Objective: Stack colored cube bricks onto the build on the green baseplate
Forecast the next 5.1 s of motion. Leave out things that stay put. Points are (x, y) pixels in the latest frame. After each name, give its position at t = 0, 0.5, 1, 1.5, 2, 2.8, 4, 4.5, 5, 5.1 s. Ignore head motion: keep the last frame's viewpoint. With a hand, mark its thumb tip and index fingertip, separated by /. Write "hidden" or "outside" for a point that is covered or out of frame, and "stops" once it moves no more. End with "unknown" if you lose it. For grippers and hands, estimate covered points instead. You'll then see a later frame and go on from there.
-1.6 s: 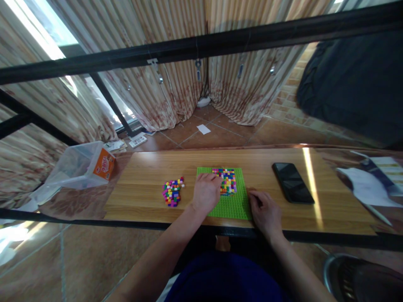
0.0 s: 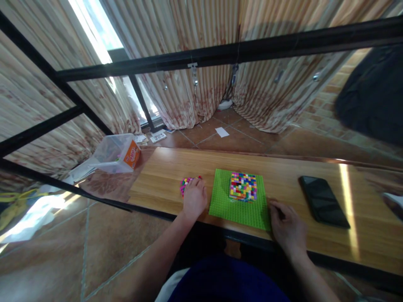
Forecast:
white cube brick: hidden (209, 185) (237, 185) stops
red cube brick: hidden hidden hidden hidden hidden (217, 178) (233, 183) (237, 182) (232, 182) (233, 182)
left hand: (206, 187)/(209, 184) (207, 186)/(209, 187) (236, 186)/(238, 187) (237, 186)/(240, 184) (236, 190)/(241, 187) (215, 187)/(219, 179) (230, 185)/(236, 186) (235, 185)/(240, 185) (231, 186)/(235, 179) (231, 185)/(234, 178)

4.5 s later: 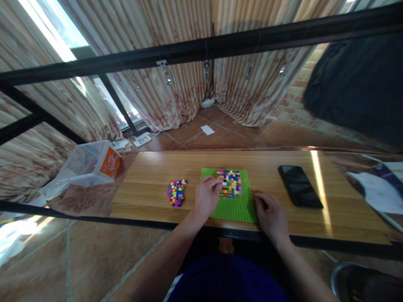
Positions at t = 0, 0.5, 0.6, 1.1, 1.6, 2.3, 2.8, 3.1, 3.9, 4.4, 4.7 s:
yellow cube brick: hidden hidden hidden hidden hidden hidden hidden hidden hidden (198, 195) (194, 207)
pink-purple cube brick: hidden hidden hidden hidden hidden hidden (195, 181) (196, 184) (197, 186) (200, 194) (198, 214)
left hand: (220, 183)/(225, 183) (217, 185)/(220, 178) (216, 184)/(219, 177) (219, 182)/(219, 176) (219, 181)/(220, 178) (184, 184)/(189, 183) (194, 183)/(196, 181) (195, 184)/(198, 185) (196, 186)/(199, 189) (201, 196)/(203, 188) (201, 219)/(198, 198)
right hand: (256, 198)/(253, 197) (256, 198)/(253, 197) (256, 198)/(253, 197) (256, 198)/(254, 197) (256, 198)/(253, 197) (256, 199)/(254, 197) (256, 199)/(254, 197) (256, 199)/(254, 197) (256, 199)/(254, 197) (247, 200)/(244, 197) (199, 216)/(197, 215)

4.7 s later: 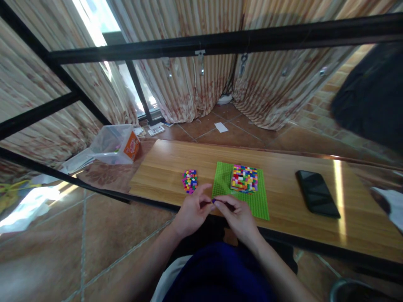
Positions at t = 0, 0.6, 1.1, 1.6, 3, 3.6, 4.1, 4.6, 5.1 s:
yellow cube brick: (208, 195) (198, 220) (187, 197) (212, 184) (235, 178) (234, 171) (235, 171) hidden hidden
pink-purple cube brick: (213, 201) (199, 216) (201, 184) hidden (205, 180) stops
left hand: (215, 206)/(214, 187) (198, 222)/(200, 205) (188, 199)/(191, 196) (212, 185)/(215, 186) (234, 179)/(233, 178) (234, 172)/(233, 174) (233, 171)/(232, 175) (178, 169)/(179, 170) (205, 193)/(196, 169)
right hand: (215, 203)/(212, 202) (198, 210)/(200, 219) (201, 184)/(200, 184) (230, 195)/(226, 194) (263, 206)/(259, 202) (262, 205)/(259, 202) (255, 208)/(252, 204) (246, 216)/(244, 211) (205, 183)/(201, 184)

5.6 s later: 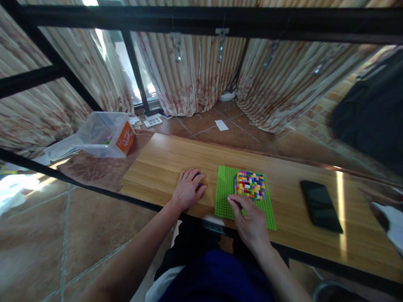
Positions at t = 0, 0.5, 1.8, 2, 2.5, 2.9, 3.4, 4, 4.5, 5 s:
pink-purple cube brick: (229, 198) (244, 187) (246, 189) (244, 187) hidden hidden hidden hidden hidden hidden
dark blue cube brick: hidden hidden hidden hidden hidden (200, 185) (224, 194) (246, 184) stops
right hand: (232, 200)/(227, 198) (247, 189)/(242, 188) (250, 197)/(242, 188) (250, 196)/(242, 188) (211, 190)/(205, 187) (203, 186)/(199, 188) (228, 196)/(223, 195) (248, 189)/(244, 186) (251, 189)/(245, 184) (254, 194)/(246, 187)

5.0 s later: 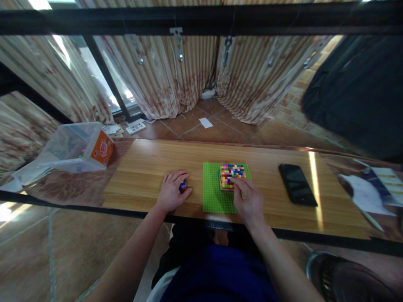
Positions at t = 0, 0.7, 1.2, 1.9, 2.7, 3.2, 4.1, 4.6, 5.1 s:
light-colored cube brick: hidden hidden hidden hidden (188, 182) (200, 190) (231, 180) stops
left hand: (190, 189)/(190, 177) (190, 189)/(189, 173) (188, 190)/(187, 171) (184, 190)/(186, 171) (187, 185)/(189, 185) stops
right hand: (236, 185)/(229, 180) (235, 187)/(227, 182) (235, 187)/(227, 181) (193, 184)/(187, 182) (190, 183)/(187, 186) (201, 192)/(199, 193) (231, 180)/(230, 179) (235, 181)/(232, 179) (238, 186)/(230, 181)

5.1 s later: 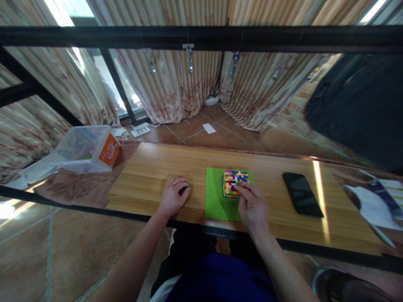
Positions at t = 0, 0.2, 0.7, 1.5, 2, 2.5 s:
green cube brick: (190, 186) (189, 186) (189, 186) (213, 224) (247, 211) (239, 185)
left hand: (189, 189)/(190, 188) (189, 189)/(190, 188) (188, 189)/(190, 187) (215, 230)/(219, 234) (193, 208)/(182, 188) (197, 192)/(192, 179)
right hand: (242, 193)/(233, 188) (242, 194)/(233, 188) (241, 194)/(234, 189) (217, 229)/(211, 223) (251, 215)/(245, 210) (242, 189)/(237, 187)

